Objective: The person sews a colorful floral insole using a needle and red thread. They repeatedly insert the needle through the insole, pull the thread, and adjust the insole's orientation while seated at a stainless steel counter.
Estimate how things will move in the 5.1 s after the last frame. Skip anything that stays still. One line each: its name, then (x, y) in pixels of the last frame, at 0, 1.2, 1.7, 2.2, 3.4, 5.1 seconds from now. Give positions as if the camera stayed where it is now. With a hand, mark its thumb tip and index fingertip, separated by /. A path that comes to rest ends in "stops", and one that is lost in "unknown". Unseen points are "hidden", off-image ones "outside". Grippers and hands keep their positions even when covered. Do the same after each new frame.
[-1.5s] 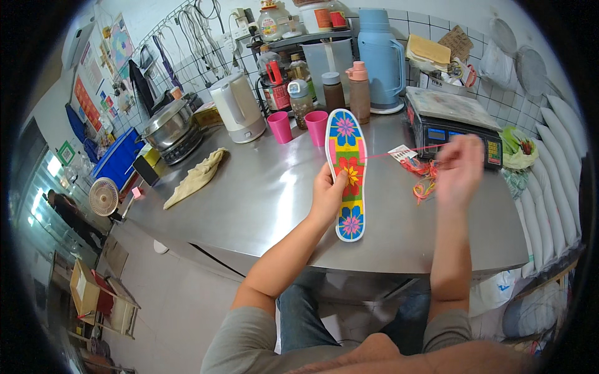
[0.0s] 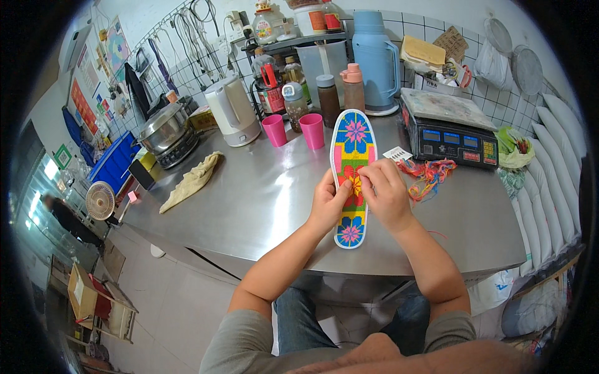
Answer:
colorful floral insole: (352, 180) (369, 180) (375, 182) (340, 171) (184, 315) (257, 312)
needle with red thread: (359, 174) hidden hidden (448, 144) (470, 266) (363, 328)
left hand: (349, 180)/(351, 168) (358, 172)/(357, 151) (361, 178)/(364, 156) (331, 165)/(332, 148) (177, 297)/(190, 297) (241, 299)/(255, 278)
right hand: (364, 179)/(365, 171) (389, 162)/(379, 158) (390, 164)/(375, 163) (474, 145)/(469, 147) (489, 270)/(478, 271) (361, 329)/(362, 327)

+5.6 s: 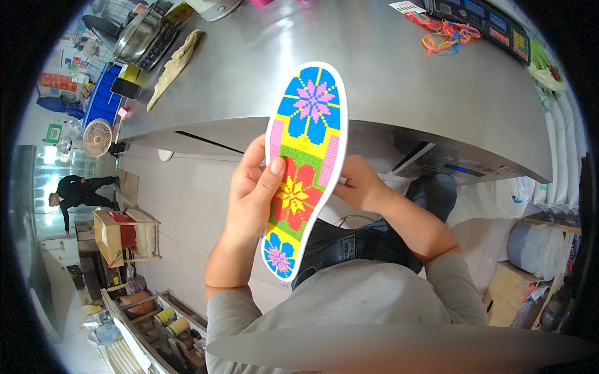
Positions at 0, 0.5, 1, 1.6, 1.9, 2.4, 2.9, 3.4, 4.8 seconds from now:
colorful floral insole: (299, 173) (193, 184) (135, 251) (278, 206) (318, 200) (296, 149) (291, 188) (254, 244) (234, 225)
needle with red thread: (369, 193) (364, 184) (379, 184) (392, 186) (385, 210) (322, 150) (295, 186) (248, 256) hidden
left hand: (275, 158)/(283, 132) (167, 213)/(199, 125) (128, 278)/(154, 178) (270, 194)/(291, 174) (314, 182)/(353, 180) (304, 143)/(340, 134) (294, 174)/(325, 166) (258, 229)/(281, 236) (230, 234)/(230, 230)
right hand: (319, 186)/(308, 173) (364, 186)/(363, 188) (383, 183)/(382, 183) (396, 190)/(394, 188) (397, 202)/(396, 200) (342, 165)/(333, 147) (310, 193)/(300, 187) (264, 259)/(250, 259) (236, 226)/(232, 224)

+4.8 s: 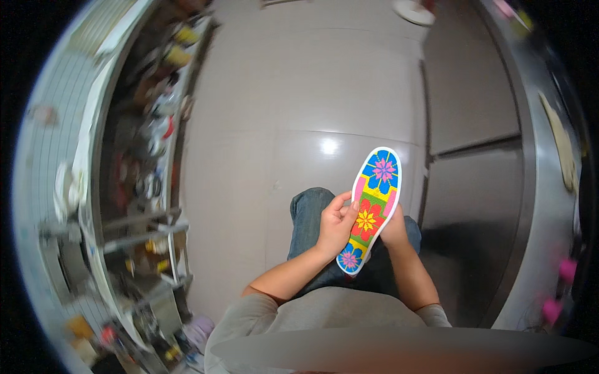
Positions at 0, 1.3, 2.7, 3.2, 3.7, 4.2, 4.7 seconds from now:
colorful floral insole: (371, 209) (305, 244) (346, 305) (369, 291) (371, 303) (366, 299) (359, 315)
needle with red thread: hidden hidden (340, 295) (362, 295) (362, 302) (361, 308) (361, 314)
left hand: (358, 205)/(361, 194) (299, 247)/(296, 238) (344, 313)/(332, 301) (371, 288)/(357, 284) (371, 312)/(356, 303) (364, 315)/(335, 302) (346, 309)/(365, 300)
right hand: (368, 206)/(367, 194) (388, 246)/(377, 245) (347, 293)/(332, 292) (368, 284)/(366, 289) (370, 287)/(369, 291) (360, 301)/(350, 301) (368, 304)/(365, 309)

